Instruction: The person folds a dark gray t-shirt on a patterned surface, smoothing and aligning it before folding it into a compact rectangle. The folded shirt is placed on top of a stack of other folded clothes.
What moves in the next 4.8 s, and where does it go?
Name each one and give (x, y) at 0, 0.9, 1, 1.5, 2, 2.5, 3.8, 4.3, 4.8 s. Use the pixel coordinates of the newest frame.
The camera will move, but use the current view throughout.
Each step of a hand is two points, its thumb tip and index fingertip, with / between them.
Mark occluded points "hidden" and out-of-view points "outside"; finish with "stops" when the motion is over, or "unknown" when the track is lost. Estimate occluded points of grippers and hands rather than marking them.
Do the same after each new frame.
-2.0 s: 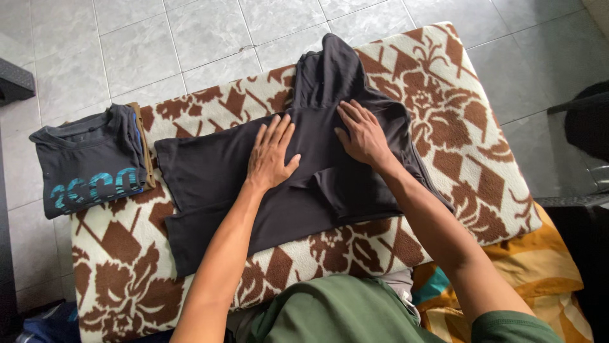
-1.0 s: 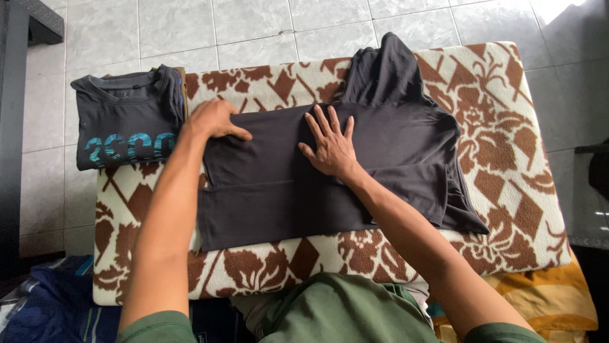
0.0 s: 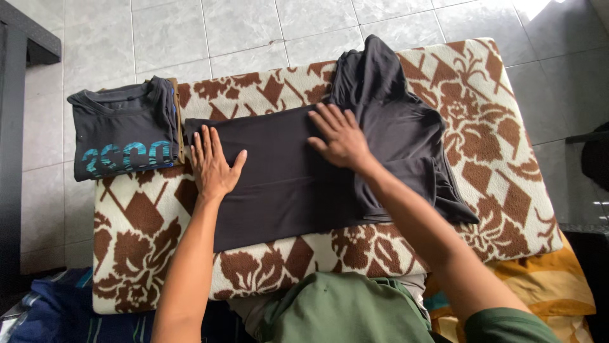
dark gray t-shirt: (324, 167) (323, 167) (322, 166) (324, 163) (323, 189) (323, 189) (325, 190) (324, 190) (325, 184)
left hand: (244, 152)/(210, 127) (210, 140)/(208, 126) (210, 140)/(207, 127) (201, 132)/(200, 129) (205, 192)/(205, 188) (194, 193)/(196, 184) (200, 148)/(192, 152) (210, 150)/(200, 149) (193, 146)/(186, 152)
right hand: (312, 141)/(314, 112) (374, 71)/(393, 56) (375, 68)/(386, 58) (408, 76)/(406, 65) (406, 182)/(414, 173) (430, 208)/(432, 204) (337, 179)/(330, 172) (415, 126)/(411, 118) (423, 123)/(428, 120)

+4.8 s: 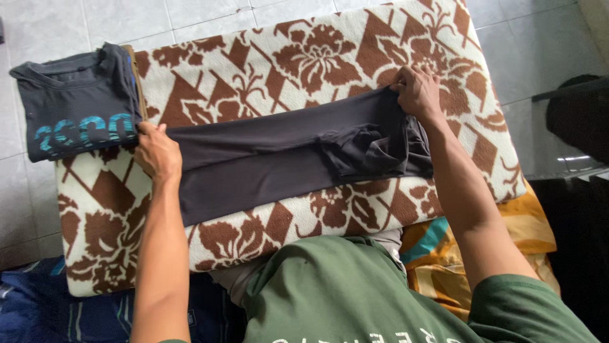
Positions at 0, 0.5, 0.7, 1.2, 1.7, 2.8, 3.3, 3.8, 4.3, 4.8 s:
left hand: (161, 127)/(155, 134) (276, 150)/(268, 128) (261, 168)/(250, 132) (180, 166)/(191, 144) (206, 175)/(198, 142) (359, 159)/(372, 130) (341, 164)/(347, 166) (336, 108)/(322, 108) (332, 109)/(342, 100) (342, 108)/(334, 103)
right hand: (392, 87)/(396, 83) (298, 155)/(286, 125) (294, 160)/(282, 129) (299, 154)/(285, 129) (279, 162)/(275, 132) (389, 184)/(388, 164) (415, 177)/(410, 169) (384, 99)/(390, 103) (388, 104)/(398, 98) (342, 137)/(375, 96)

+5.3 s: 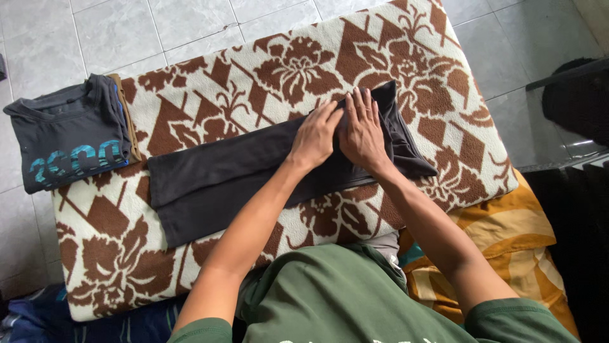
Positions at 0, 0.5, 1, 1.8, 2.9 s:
dark gray t-shirt: (284, 171) (282, 173) (285, 168) (277, 171) (327, 159)
left hand: (330, 125)/(337, 107) (319, 146)/(306, 111) (164, 178)/(146, 180) (162, 165)/(150, 161) (253, 133)/(246, 129)
right hand: (342, 122)/(353, 94) (340, 133)/(371, 105) (227, 211)/(220, 196) (177, 242)/(178, 240) (310, 200)/(314, 188)

